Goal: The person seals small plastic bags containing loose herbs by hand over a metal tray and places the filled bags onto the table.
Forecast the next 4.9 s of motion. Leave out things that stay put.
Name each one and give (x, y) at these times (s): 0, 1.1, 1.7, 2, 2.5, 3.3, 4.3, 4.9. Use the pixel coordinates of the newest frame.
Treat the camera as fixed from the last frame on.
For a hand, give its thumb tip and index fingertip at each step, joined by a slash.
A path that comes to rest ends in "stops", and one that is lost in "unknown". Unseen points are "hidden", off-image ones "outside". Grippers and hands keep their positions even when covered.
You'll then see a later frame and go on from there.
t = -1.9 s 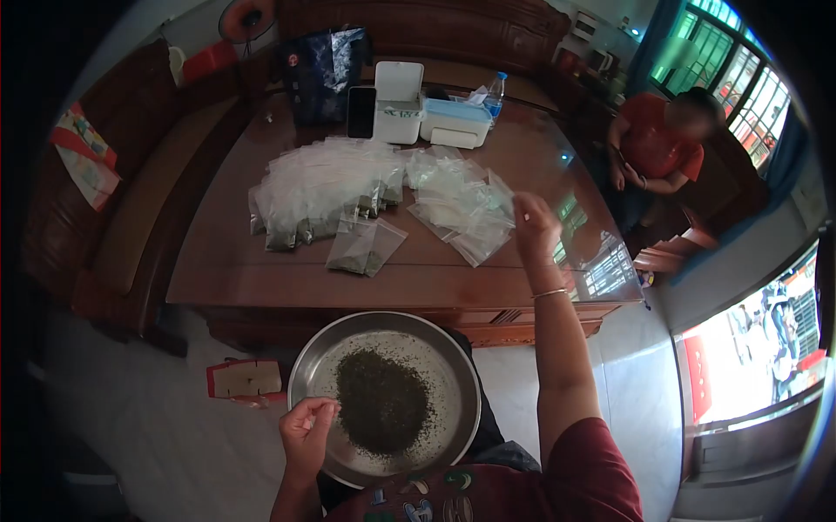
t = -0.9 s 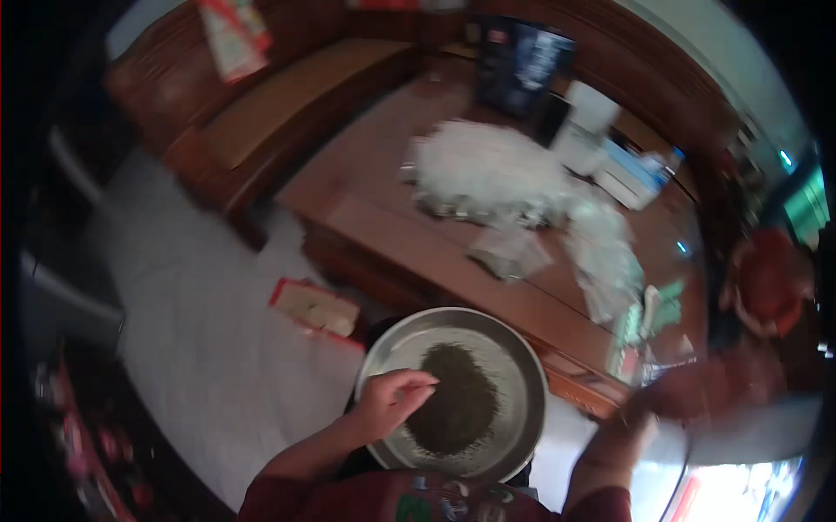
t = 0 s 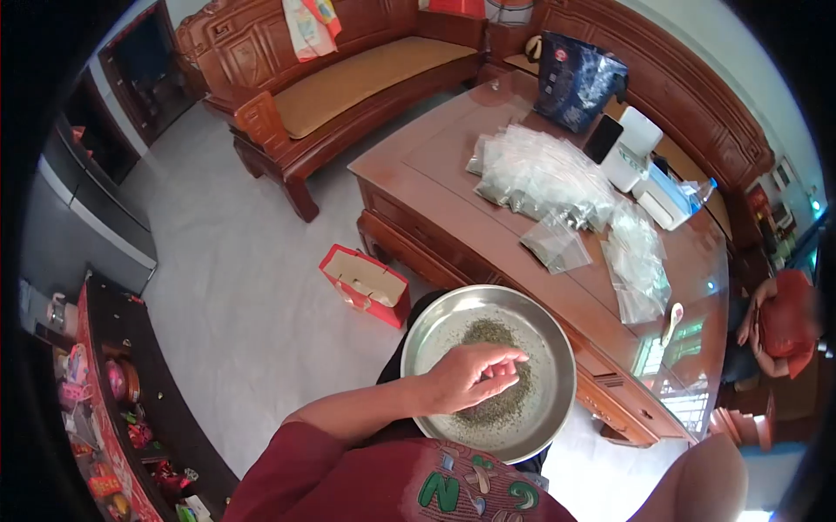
small clear zip bag with herbs: (547, 241) (547, 241) (551, 247) (532, 269) (533, 340) (529, 393) (507, 410) (506, 412)
left hand: (508, 377)/(518, 360) (481, 366)/(490, 349) (524, 313)/(528, 297) (526, 287)/(525, 276) (518, 335)/(535, 318) (516, 399)/(528, 374) (508, 387)/(513, 382) (494, 400)/(496, 403)
right hand: (712, 364)/(715, 341) (551, 265)/(557, 257) (542, 264)/(544, 263) (525, 291)/(530, 292) (572, 319)/(551, 317) (540, 381)/(537, 388) (527, 390)/(523, 405) (519, 405)/(520, 415)

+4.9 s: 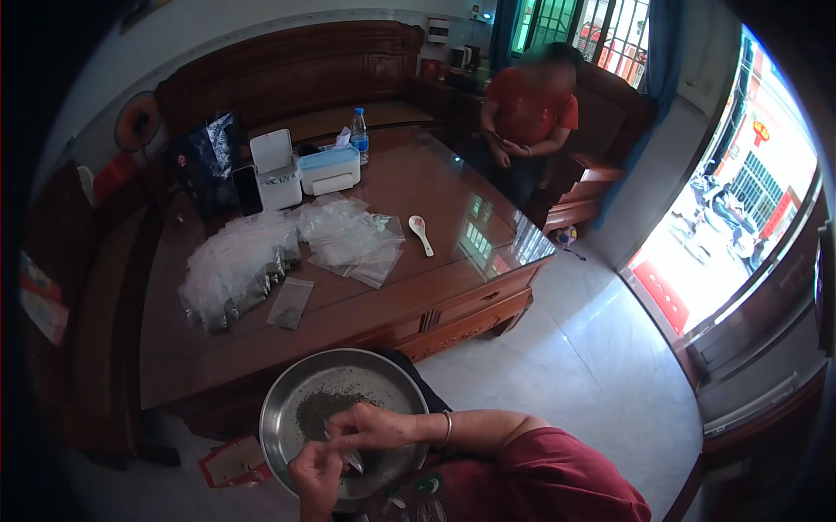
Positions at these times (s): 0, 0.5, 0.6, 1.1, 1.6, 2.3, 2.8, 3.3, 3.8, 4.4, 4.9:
small clear zip bag with herbs: (346, 454) (339, 448) (339, 451) (338, 453) (344, 468) (326, 458) (323, 453) (300, 444) (315, 439) (364, 271) (391, 240)
left hand: (333, 455)/(335, 456) (324, 459)/(324, 461) (322, 459)/(322, 461) (317, 459)/(318, 460) (347, 471)/(345, 443) (323, 485)/(296, 442) (346, 454)/(306, 414) (316, 446)/(288, 406) (301, 430)/(295, 405) (264, 449)/(263, 441) (275, 447)/(272, 439)
right hand: (336, 446)/(350, 448) (348, 441)/(346, 434) (349, 449)/(346, 443) (360, 468)/(351, 460) (342, 444)/(344, 440) (342, 434)/(342, 435) (340, 432)/(336, 433) (343, 432)/(331, 420) (343, 432)/(335, 432) (384, 277)/(379, 280) (407, 237)/(404, 241)

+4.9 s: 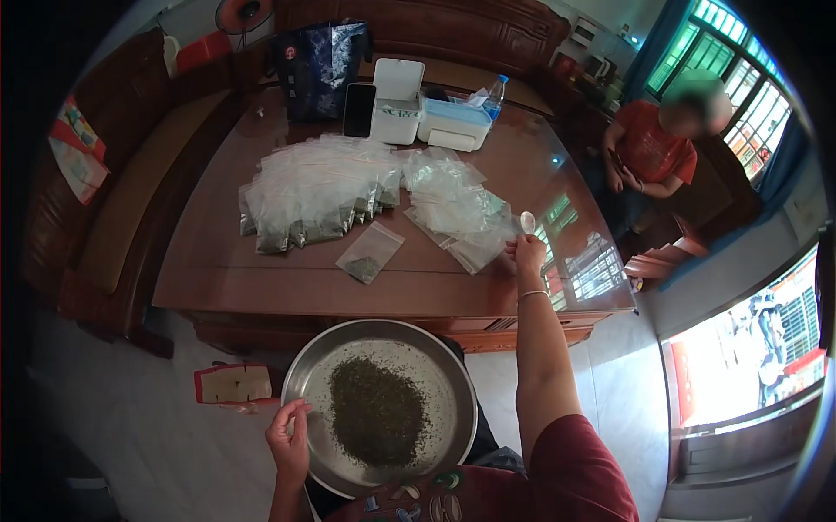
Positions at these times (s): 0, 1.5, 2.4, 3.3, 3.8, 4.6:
small clear zip bag with herbs: (370, 252) (348, 391) (405, 404) (384, 446) hidden hidden
left hand: (303, 414)/(303, 403) (338, 393)/(336, 367) (386, 446)/(382, 426) (371, 443)/(374, 442) (367, 440)/(369, 436) (338, 422)/(340, 428)
right hand: (521, 235)/(515, 237) (367, 401)/(363, 389) (402, 430)/(402, 433) (399, 445)/(399, 451) (403, 442)/(406, 443) (397, 488)/(408, 476)

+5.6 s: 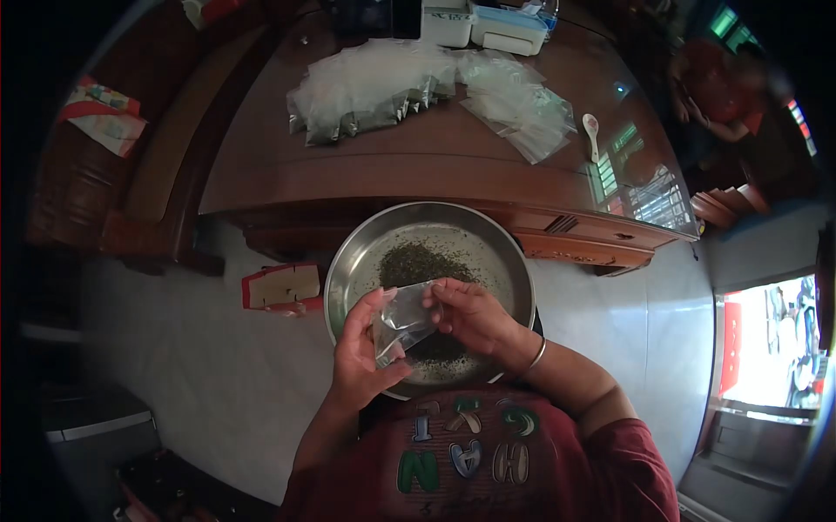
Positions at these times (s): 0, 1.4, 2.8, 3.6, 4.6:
small clear zip bag with herbs: (406, 320) (411, 310) (577, 147) (562, 131) (402, 154)
left hand: (411, 365)/(377, 288) (370, 282)/(378, 263) (349, 298)/(352, 284) (351, 299)/(353, 288) (371, 275)/(373, 257)
right hand: (437, 287)/(429, 293) (443, 307)/(433, 303) (597, 164)/(589, 168) (559, 146)/(573, 149) (406, 177)/(411, 171)

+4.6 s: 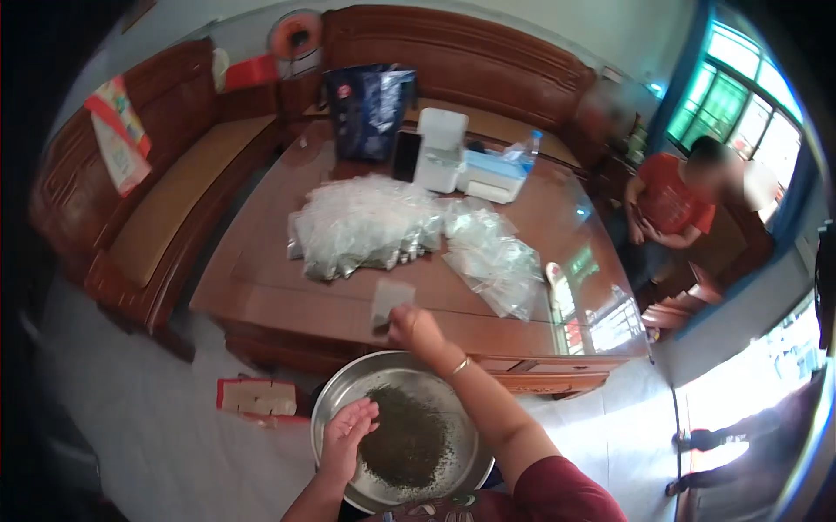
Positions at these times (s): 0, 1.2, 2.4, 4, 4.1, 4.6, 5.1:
small clear zip bag with herbs: (392, 307) (453, 447) (432, 476) (412, 475) (413, 479) (405, 460) (408, 443)
left hand: (366, 418)/(366, 401) (408, 456)/(410, 445) (429, 482)/(431, 484) (395, 456)/(393, 437) (407, 474)/(404, 445) (382, 492)/(384, 447) (427, 482)/(397, 438)
right hand: (393, 328)/(398, 323) (451, 453)/(453, 457) (431, 479)/(441, 484) (430, 481)/(427, 473) (433, 473)/(430, 468) (426, 443)/(421, 450) (406, 437)/(404, 442)

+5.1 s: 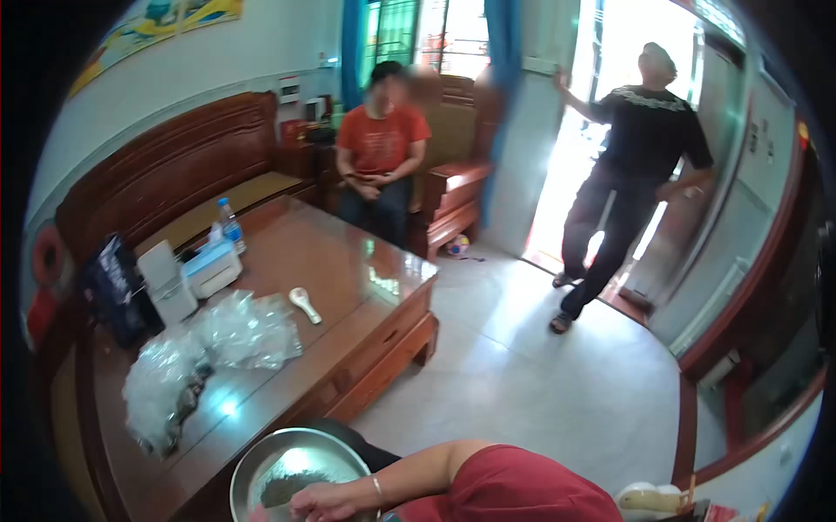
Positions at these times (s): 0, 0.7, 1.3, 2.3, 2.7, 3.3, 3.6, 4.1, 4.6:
left hand: outside/(254, 516) outside/(250, 504) outside/(243, 506) outside/(247, 509) outside/(245, 505) outside outside outside outside

